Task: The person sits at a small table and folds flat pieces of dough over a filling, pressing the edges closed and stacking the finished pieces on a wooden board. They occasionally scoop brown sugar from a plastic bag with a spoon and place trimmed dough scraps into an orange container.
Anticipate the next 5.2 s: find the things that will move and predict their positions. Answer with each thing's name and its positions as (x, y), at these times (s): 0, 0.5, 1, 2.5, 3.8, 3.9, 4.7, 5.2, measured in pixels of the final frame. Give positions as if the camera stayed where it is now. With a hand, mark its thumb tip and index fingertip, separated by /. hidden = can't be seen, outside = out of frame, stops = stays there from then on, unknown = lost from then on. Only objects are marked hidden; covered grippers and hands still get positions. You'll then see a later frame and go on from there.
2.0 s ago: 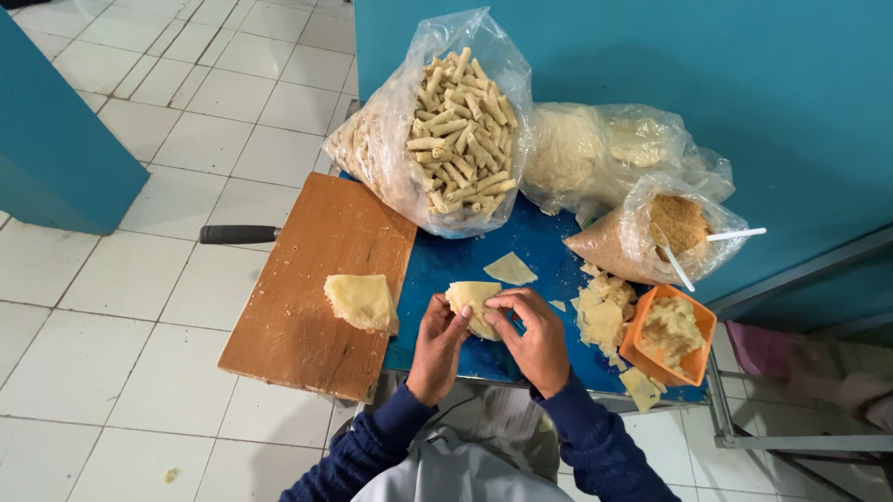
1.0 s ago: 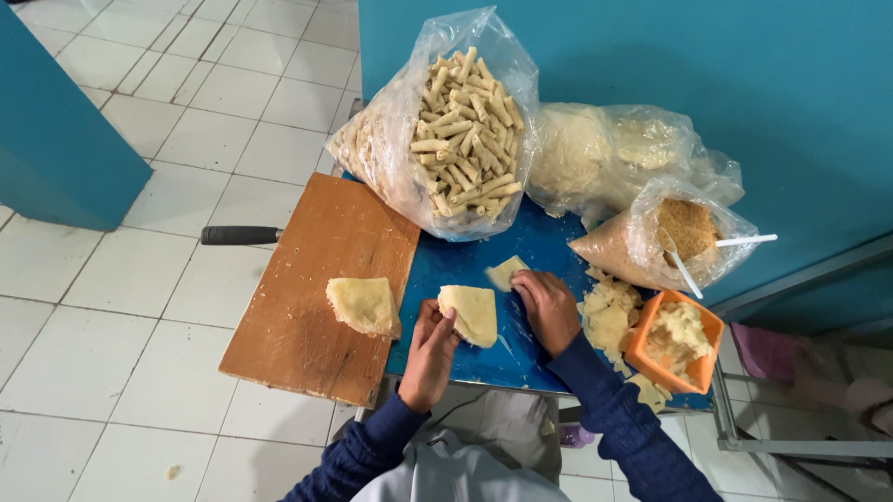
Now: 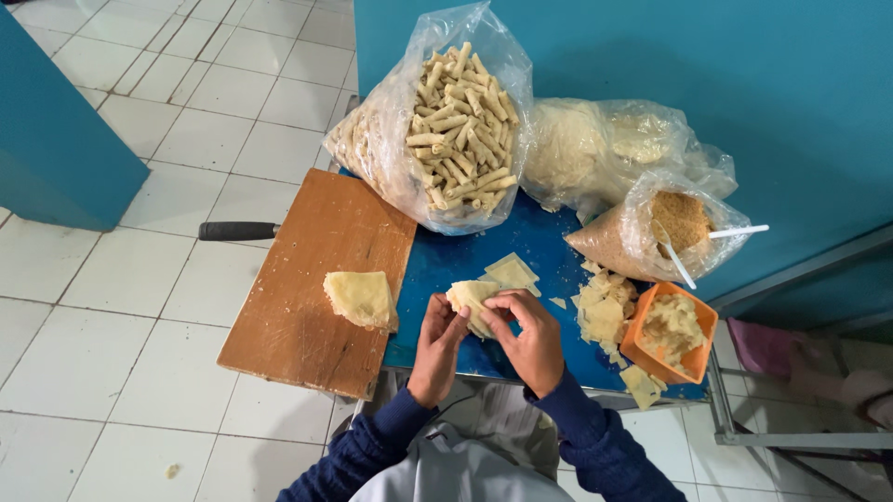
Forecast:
stack of thin dough wrappers: (473, 304) (476, 318) (458, 313) (461, 318) (450, 313) (450, 313) (450, 313) (460, 316)
single thin dough wrapper: hidden (484, 306) (513, 272) (508, 281) hidden hidden hidden hidden
single thin dough wrapper: hidden hidden hidden (541, 269) (510, 282) (510, 282) (510, 282) hidden
single thin dough wrapper: hidden hidden hidden hidden (453, 305) (463, 305) (487, 310) (507, 288)
left hand: (464, 309)/(463, 302) (480, 313)/(463, 305) (456, 310)/(444, 307) (465, 318)/(440, 294) (438, 477)/(439, 447) (438, 467)/(439, 437) (462, 359)/(465, 320) (457, 311)/(446, 269)
right hand: (486, 313)/(492, 303) (501, 316)/(499, 317) (536, 281)/(535, 275) (548, 278)/(547, 277) (463, 311)/(463, 311) (470, 301)/(470, 305) (490, 293)/(485, 294) (522, 313)/(515, 300)

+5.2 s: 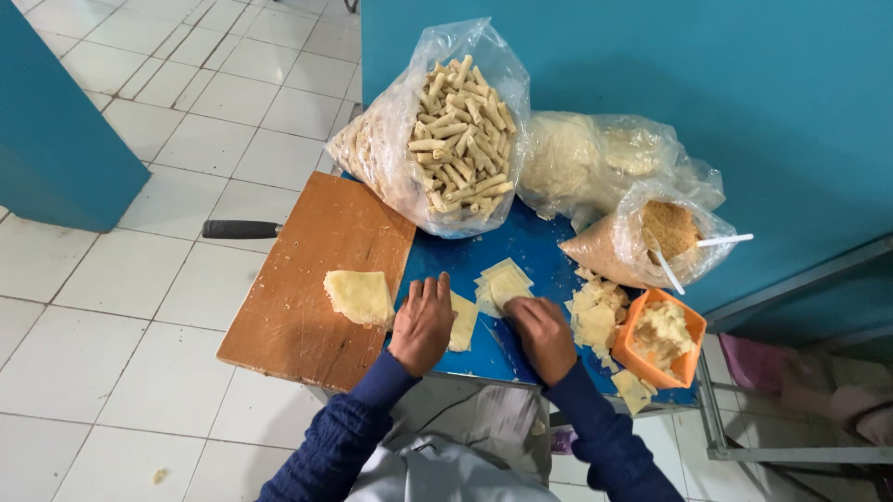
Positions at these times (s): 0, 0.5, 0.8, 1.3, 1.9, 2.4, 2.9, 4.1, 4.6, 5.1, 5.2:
stack of thin dough wrappers: (455, 319) (455, 320) (457, 316) (476, 311) (470, 320) (448, 312) (466, 317) (446, 314) (443, 321) (449, 321) (453, 322)
single thin dough wrapper: hidden hidden hidden (489, 303) (511, 322) (503, 303) (507, 299) hidden hidden hidden hidden
single thin dough wrapper: hidden hidden hidden hidden hidden hidden (478, 312) (501, 310) (501, 312) hidden hidden
single thin dough wrapper: hidden hidden hidden hidden hidden hidden hidden hidden (525, 294) (503, 316) (504, 316)
left hand: (453, 315)/(443, 273) (453, 317)/(440, 283) (452, 313)/(437, 291) (475, 319)/(468, 289) (465, 314)/(466, 302) (433, 312)/(441, 295) (462, 317)/(461, 297) (438, 313)/(437, 297) (435, 321)/(433, 303) (441, 323)/(438, 304) (444, 323)/(442, 303)
right hand: (516, 318)/(509, 305) (517, 337)/(497, 312) (513, 321)/(506, 304) (492, 327)/(497, 313) (531, 317)/(530, 311) (511, 325)/(512, 321) (501, 331)/(503, 318) (513, 331)/(511, 327) (541, 292)/(540, 293) (511, 338)/(505, 331) (507, 340)/(504, 334)

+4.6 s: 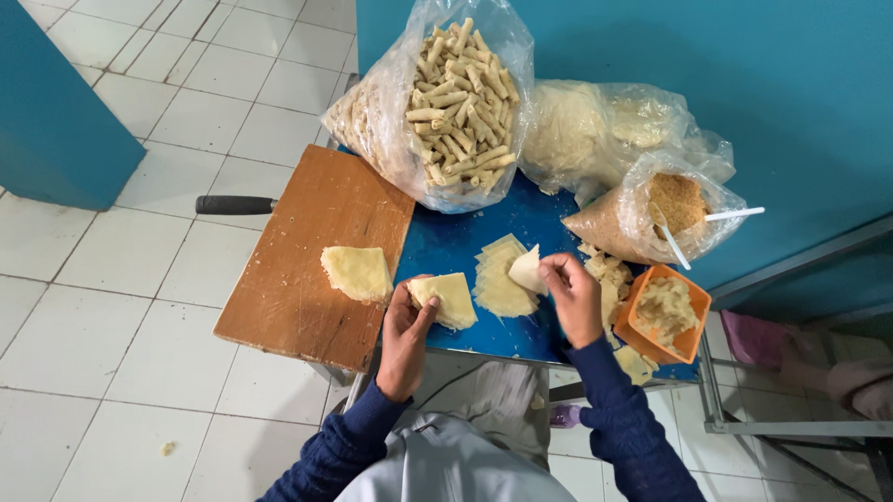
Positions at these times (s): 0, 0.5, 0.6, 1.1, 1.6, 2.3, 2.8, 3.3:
stack of thin dough wrappers: (444, 298) (450, 298) (454, 299) (472, 302) (473, 305) (471, 306) (476, 309) (451, 307)
single thin dough wrapper: (527, 271) (504, 293) stops
single thin dough wrapper: hidden hidden hidden hidden hidden (480, 298) (482, 299) (540, 296)
left hand: (436, 298)/(433, 281) (442, 300)/(438, 281) (445, 300)/(442, 280) (471, 307)/(468, 281) (475, 307)/(473, 284) (489, 311)/(478, 283) (486, 309)/(482, 285) (446, 301)/(451, 286)
right hand: (543, 269)/(542, 269) (512, 315)/(507, 308) (508, 317)/(505, 311) (488, 308)/(491, 300) (490, 314)/(497, 303) (502, 307)/(495, 303) (500, 304)/(493, 312) (563, 296)/(555, 291)

